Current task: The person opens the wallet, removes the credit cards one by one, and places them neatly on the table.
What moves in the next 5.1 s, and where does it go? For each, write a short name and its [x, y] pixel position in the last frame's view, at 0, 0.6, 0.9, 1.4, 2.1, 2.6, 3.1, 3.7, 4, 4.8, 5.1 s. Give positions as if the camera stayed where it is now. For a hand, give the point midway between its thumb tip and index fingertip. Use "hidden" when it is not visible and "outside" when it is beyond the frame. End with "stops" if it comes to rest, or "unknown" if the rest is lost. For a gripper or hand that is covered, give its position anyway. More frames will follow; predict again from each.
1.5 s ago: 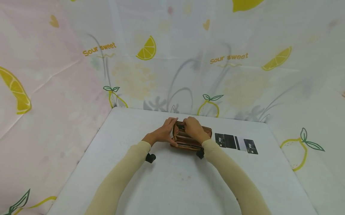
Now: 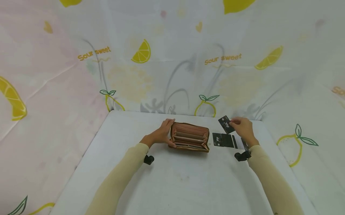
black VIP card: [226, 125] [254, 138] [258, 144] [258, 146] stops
right hand: [228, 122] [257, 137] [263, 143] [262, 146] [258, 148] [248, 139] [210, 132] [190, 147] [192, 148] [192, 145] [196, 149]

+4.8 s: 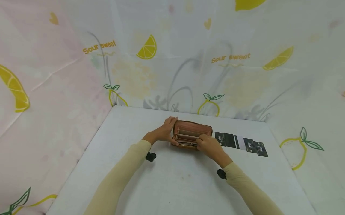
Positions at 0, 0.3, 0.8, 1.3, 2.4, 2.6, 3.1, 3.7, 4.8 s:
light blue card: hidden hidden hidden hidden hidden hidden [205, 136] [221, 140] [222, 154]
right hand: [195, 144] [199, 147] [200, 144] [201, 142] [201, 140] [200, 140] [204, 136] [222, 141] [223, 155]

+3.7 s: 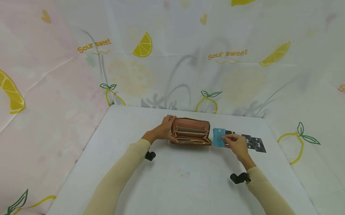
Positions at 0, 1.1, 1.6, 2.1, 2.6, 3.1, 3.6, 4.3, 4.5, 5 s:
light blue card: [219, 137] [220, 151] stops
right hand: [220, 138] [221, 152] [220, 154] [211, 141] [181, 141] [180, 141] [180, 141] [179, 141] [178, 142] [180, 138]

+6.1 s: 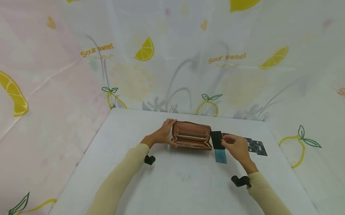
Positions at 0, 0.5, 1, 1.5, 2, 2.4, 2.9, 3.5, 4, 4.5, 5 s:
plain black card: [217, 140] [233, 152] [233, 157] stops
plain black card: hidden hidden hidden hidden hidden hidden hidden hidden hidden [189, 143] [216, 139]
right hand: [220, 140] [236, 151] [235, 159] [234, 158] [232, 157] [198, 146] [188, 146] [189, 147] [188, 147] [193, 146] [222, 144]

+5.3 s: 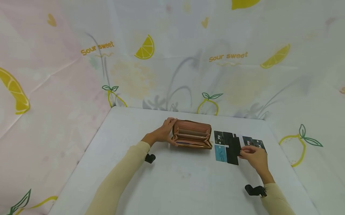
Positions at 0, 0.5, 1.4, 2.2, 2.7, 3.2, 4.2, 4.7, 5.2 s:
plain black card: [235, 146] [245, 158] stops
dark blue VIP card: hidden hidden hidden hidden hidden hidden [191, 137] [230, 141] [258, 155]
right hand: [239, 151] [249, 163] [245, 161] [182, 144] [178, 145] [179, 142] [194, 138] [234, 141] [262, 158]

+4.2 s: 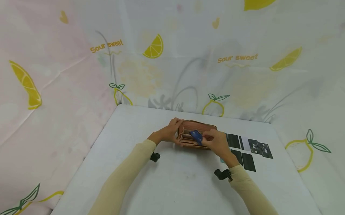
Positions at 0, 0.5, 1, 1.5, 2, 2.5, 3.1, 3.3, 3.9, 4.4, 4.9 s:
dark blue VIP card: [197, 137] [236, 143] [264, 158] [262, 164] stops
left hand: [180, 133] [181, 132] [181, 132] [181, 132] [181, 132] [182, 131] [209, 137] [207, 137] [207, 138] [196, 135] [182, 134]
right hand: [201, 139] [240, 144] [268, 161] [265, 167] [255, 156] [208, 138] stops

